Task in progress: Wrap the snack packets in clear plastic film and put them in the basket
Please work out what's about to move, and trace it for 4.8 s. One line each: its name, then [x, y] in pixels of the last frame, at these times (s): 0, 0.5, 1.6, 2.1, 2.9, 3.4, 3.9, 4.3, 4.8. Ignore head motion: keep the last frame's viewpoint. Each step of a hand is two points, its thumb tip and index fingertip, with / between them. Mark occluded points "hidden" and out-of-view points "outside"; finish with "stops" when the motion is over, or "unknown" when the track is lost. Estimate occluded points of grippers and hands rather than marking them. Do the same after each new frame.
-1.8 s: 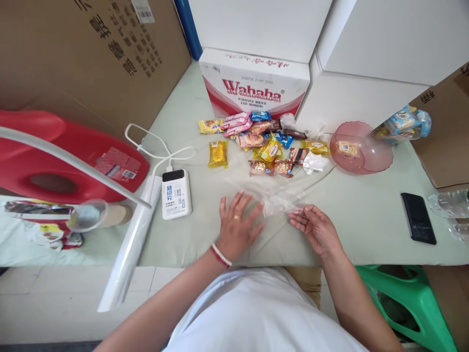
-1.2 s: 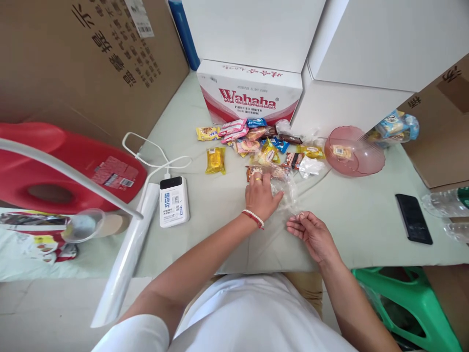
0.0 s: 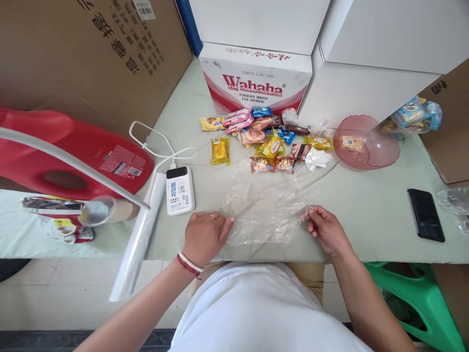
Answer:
orange-brown snack packet: [273, 164] [273, 164] [258, 161] [297, 165] [301, 174] [322, 265] [258, 222] [258, 211] [256, 213]
clear plastic film sheet: [265, 212] [269, 216] [263, 215] [261, 213] [259, 216] [261, 214] [259, 218] stops
left hand: [232, 220]/[225, 229] [233, 236]/[255, 219] [244, 241]/[245, 215] [251, 237]/[238, 206] [240, 235]/[233, 209] [242, 235]/[233, 208] [244, 239]/[232, 210] [243, 241]/[228, 211] [242, 239]/[228, 210]
right hand: [307, 208]/[308, 216] [310, 217]/[312, 223] [262, 169]/[257, 155] [294, 178]/[295, 155] [303, 184]/[301, 168] [326, 274]/[307, 253] [265, 227]/[256, 212] [268, 220]/[256, 202] [263, 221]/[253, 206]

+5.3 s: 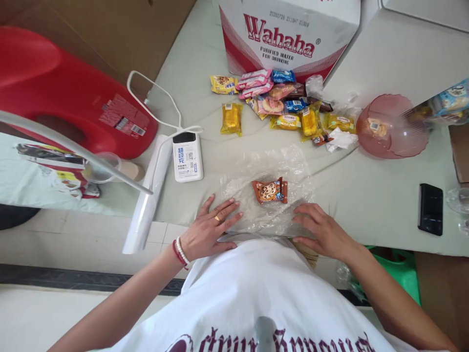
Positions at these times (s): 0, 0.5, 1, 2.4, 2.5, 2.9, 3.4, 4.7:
orange-brown snack packet: [270, 191] [270, 191] [265, 192] [269, 191] [260, 190] [260, 190] [264, 190] [278, 192]
clear plastic film sheet: [265, 194] [267, 192] [256, 189] [260, 186] [252, 184] [257, 189] [269, 190] [281, 193]
left hand: [236, 241]/[244, 217] [230, 200]/[232, 207] [229, 184]/[228, 193] [252, 193]/[264, 187] [250, 194]/[260, 191] [222, 168]/[217, 161] [251, 187]/[252, 184] [270, 187]/[268, 167]
right hand: [297, 235]/[291, 222] [302, 192]/[301, 195] [274, 194]/[264, 191] [263, 174]/[263, 174] [265, 192]/[261, 192] [266, 195]/[253, 180] [262, 202]/[250, 197] [287, 194]/[278, 187]

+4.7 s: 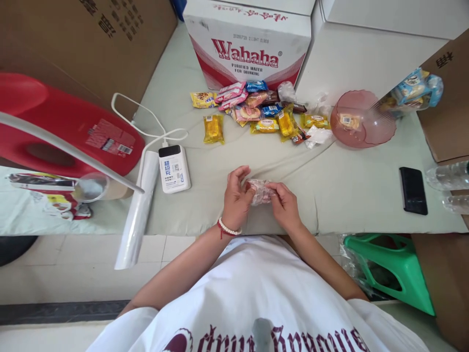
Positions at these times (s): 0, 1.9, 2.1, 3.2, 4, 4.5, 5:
orange-brown snack packet: [259, 192] hidden hidden [352, 131] stops
clear plastic film sheet: [259, 192] hidden hidden [352, 131] stops
clear plastic film sheet: [287, 91] [288, 92] [296, 91] [274, 186] [271, 191] [274, 174] [269, 177]
left hand: [253, 188]/[249, 170] [207, 219]/[210, 217] [208, 218]/[209, 216] [271, 185]/[268, 189] [255, 181]/[255, 189] [268, 182]/[265, 186] [248, 171]/[239, 176]
right hand: [271, 193]/[262, 188] [290, 93]/[292, 92] [299, 86]/[304, 93] [277, 187]/[279, 188] [288, 177]/[284, 176] [292, 179]/[290, 171] [282, 187]/[283, 191]

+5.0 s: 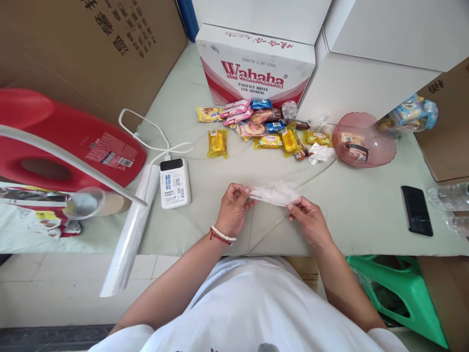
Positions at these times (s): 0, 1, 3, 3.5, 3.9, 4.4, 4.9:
clear plastic film sheet: [274, 195] [260, 189] [311, 142] [300, 178] [298, 192] [266, 196] [274, 199]
left hand: [253, 188]/[244, 193] [228, 170]/[227, 176] [286, 183]/[280, 186] [289, 179]/[285, 186] [289, 188]/[289, 197] [237, 180]/[235, 190] [255, 202]/[264, 193]
right hand: [287, 206]/[288, 209] [316, 228]/[314, 229] [316, 140]/[316, 139] [298, 201]/[291, 195] [296, 210]/[297, 205] [303, 204]/[303, 208] [308, 201]/[308, 208]

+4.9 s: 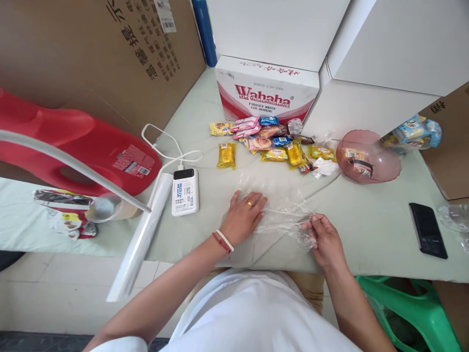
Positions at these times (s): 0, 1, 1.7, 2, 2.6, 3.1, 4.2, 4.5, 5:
clear plastic film sheet: [278, 210] [276, 202] [271, 213] [277, 223] [277, 215] [276, 216] [269, 207] [266, 208] [272, 204]
yellow snack packet: [295, 154] [295, 154] [295, 154] [295, 154] [294, 150] [288, 204] [268, 214] [268, 214] [259, 209]
left hand: [260, 212]/[269, 203] [254, 208]/[259, 193] [259, 213]/[258, 191] [255, 217]/[253, 194] [254, 220]/[249, 194] [254, 222]/[250, 195] [235, 232]/[239, 235] [232, 216]/[234, 221] [230, 213]/[230, 207]
right hand: [312, 214]/[312, 220] [350, 227]/[354, 230] [267, 248]/[260, 245] [307, 260]/[299, 240] [295, 157]/[300, 143] [297, 216]/[288, 198] [302, 243]/[297, 243] [298, 199]/[295, 200] [262, 220]/[251, 215]

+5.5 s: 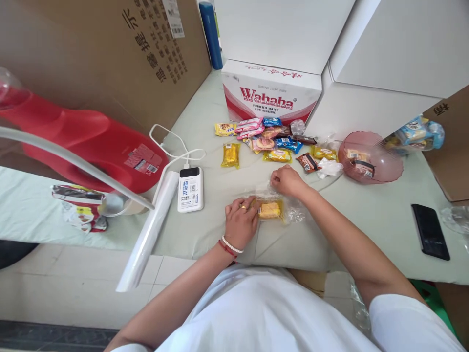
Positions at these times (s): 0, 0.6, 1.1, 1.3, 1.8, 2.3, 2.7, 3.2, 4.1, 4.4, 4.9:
clear plastic film sheet: [276, 205] [274, 211] [277, 209] [267, 211] [275, 207] [282, 212] [275, 210] [265, 206] [357, 168] [388, 155] hidden
yellow snack packet: [270, 209] [269, 211] [269, 208] [263, 211] [267, 206] [268, 207] [267, 206] [262, 206] [356, 168] [388, 155] hidden
left hand: [255, 212]/[262, 201] [248, 208]/[255, 207] [260, 211]/[259, 206] [242, 210]/[241, 220] [258, 207]/[259, 208] [271, 213]/[274, 202] [272, 212]/[277, 207] [263, 203]/[255, 196] [259, 221]/[257, 211] [226, 236]/[227, 228] [230, 238]/[232, 232]
right hand: [273, 182]/[272, 181] [266, 225]/[263, 225] [271, 224]/[263, 227] [273, 225]/[263, 211] [268, 226]/[255, 214] [292, 212]/[300, 203] [282, 206]/[282, 208] [275, 201]/[272, 202] unknown

